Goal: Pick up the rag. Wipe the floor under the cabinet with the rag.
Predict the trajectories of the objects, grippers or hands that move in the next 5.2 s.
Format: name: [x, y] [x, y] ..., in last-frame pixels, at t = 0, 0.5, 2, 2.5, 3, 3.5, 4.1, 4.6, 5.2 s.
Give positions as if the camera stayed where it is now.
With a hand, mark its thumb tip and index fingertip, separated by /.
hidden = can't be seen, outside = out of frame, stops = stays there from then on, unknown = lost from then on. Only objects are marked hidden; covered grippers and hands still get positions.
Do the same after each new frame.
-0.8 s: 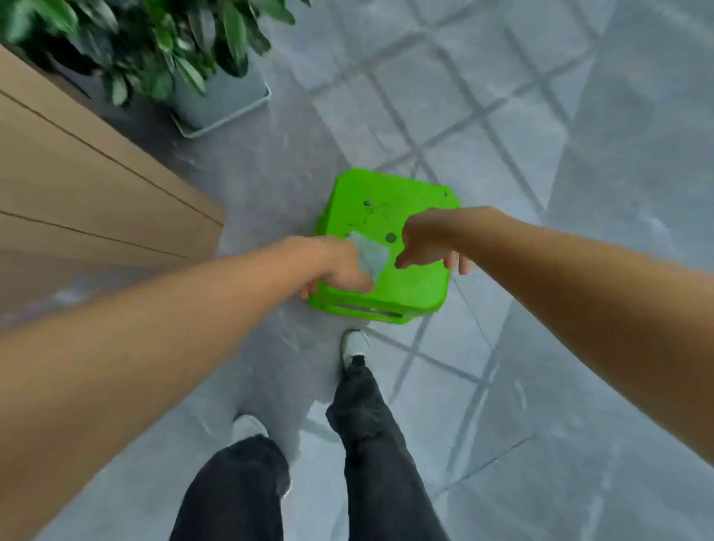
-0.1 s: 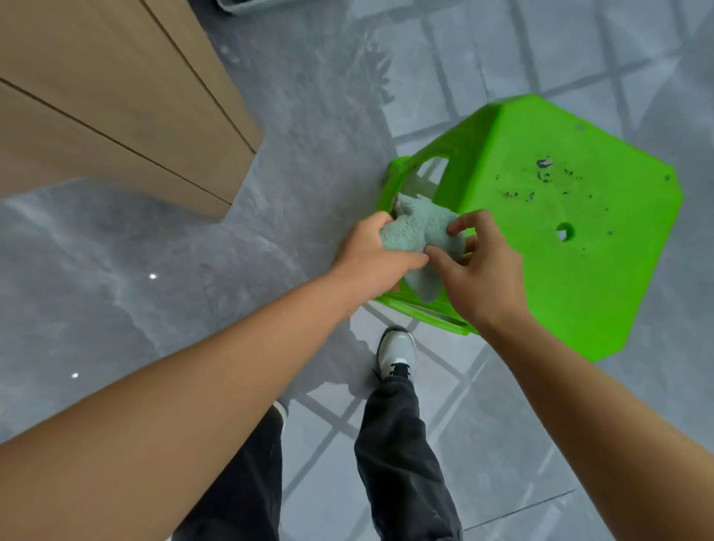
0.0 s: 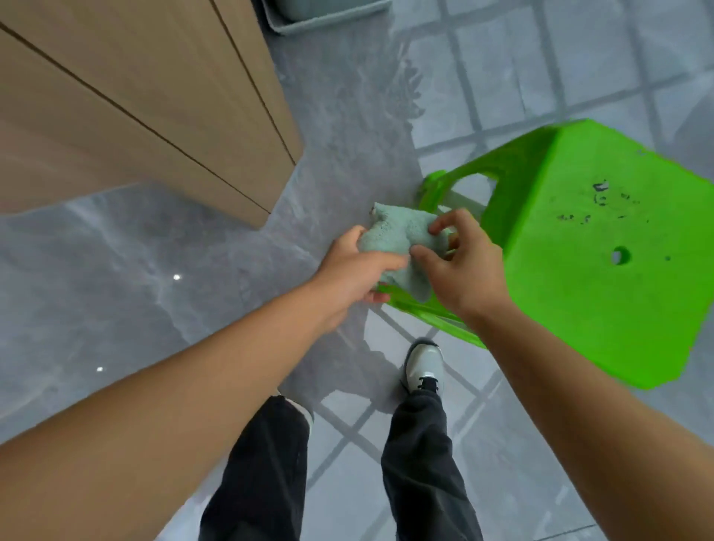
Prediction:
light green rag: [404, 242] [308, 232] [298, 192] [263, 246] [257, 258] [140, 212] [166, 218] [172, 216] [230, 248]
left hand: [407, 260]/[395, 245] [313, 243]/[306, 241] [272, 260]/[225, 253] [274, 261]/[226, 255] [208, 283]/[183, 279] stops
right hand: [411, 248]/[430, 235] [322, 220]/[317, 211] [299, 199]/[308, 172] [262, 257]/[270, 226] [266, 268]/[249, 251] [142, 222]/[133, 197] [165, 241]/[161, 202] [179, 237]/[169, 203] [244, 271]/[227, 238]

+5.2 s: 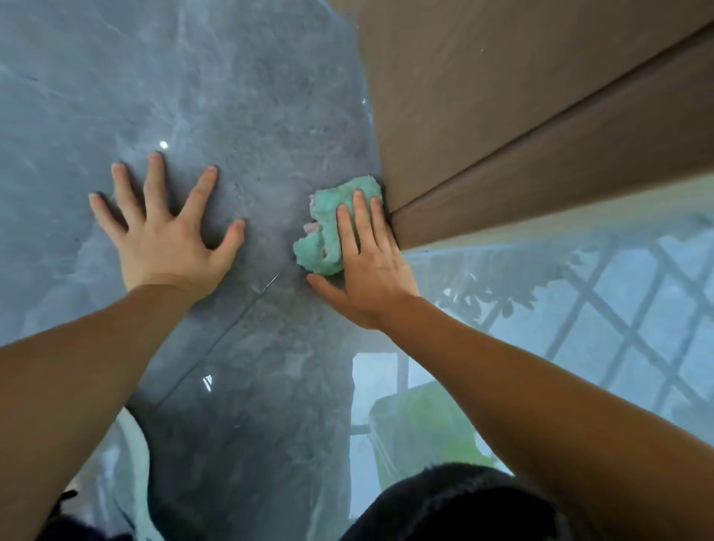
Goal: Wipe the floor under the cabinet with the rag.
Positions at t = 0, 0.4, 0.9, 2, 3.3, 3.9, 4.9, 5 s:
light green rag: [337, 223] [360, 270] [443, 291] [425, 287] [279, 10] outside [263, 292] [268, 325]
left hand: [239, 222]/[206, 170] [286, 248]/[220, 201] [327, 305]/[257, 258] [316, 315]/[262, 262] [171, 98]/[98, 61] [176, 112]/[103, 72] [204, 189]/[168, 176] [255, 319]/[232, 313]
right hand: [312, 273]/[348, 207] [353, 323]/[364, 251] [438, 338]/[447, 274] [366, 319]/[419, 268] [203, 23]/outside outside [232, 317]/[264, 267] [251, 393]/[258, 336]

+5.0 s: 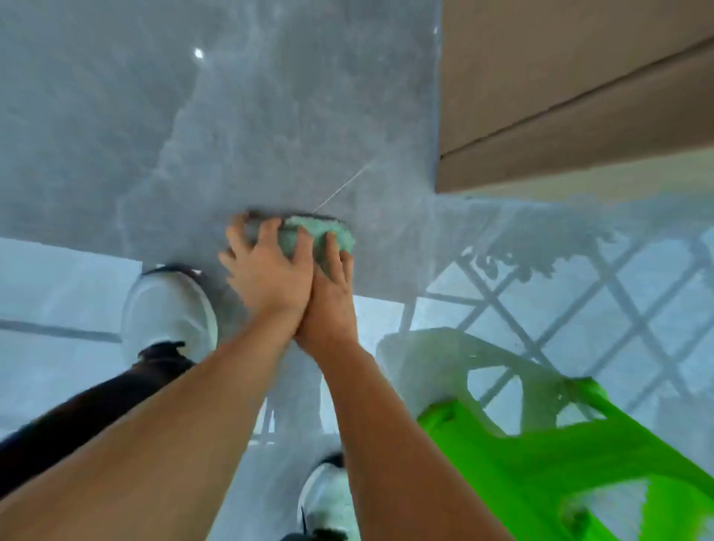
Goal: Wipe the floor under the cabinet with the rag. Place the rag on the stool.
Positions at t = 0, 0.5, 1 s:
light green rag: [310, 240] outside outside
left hand: [301, 232]/[279, 225] outside outside
right hand: [291, 295]/[299, 249] outside outside

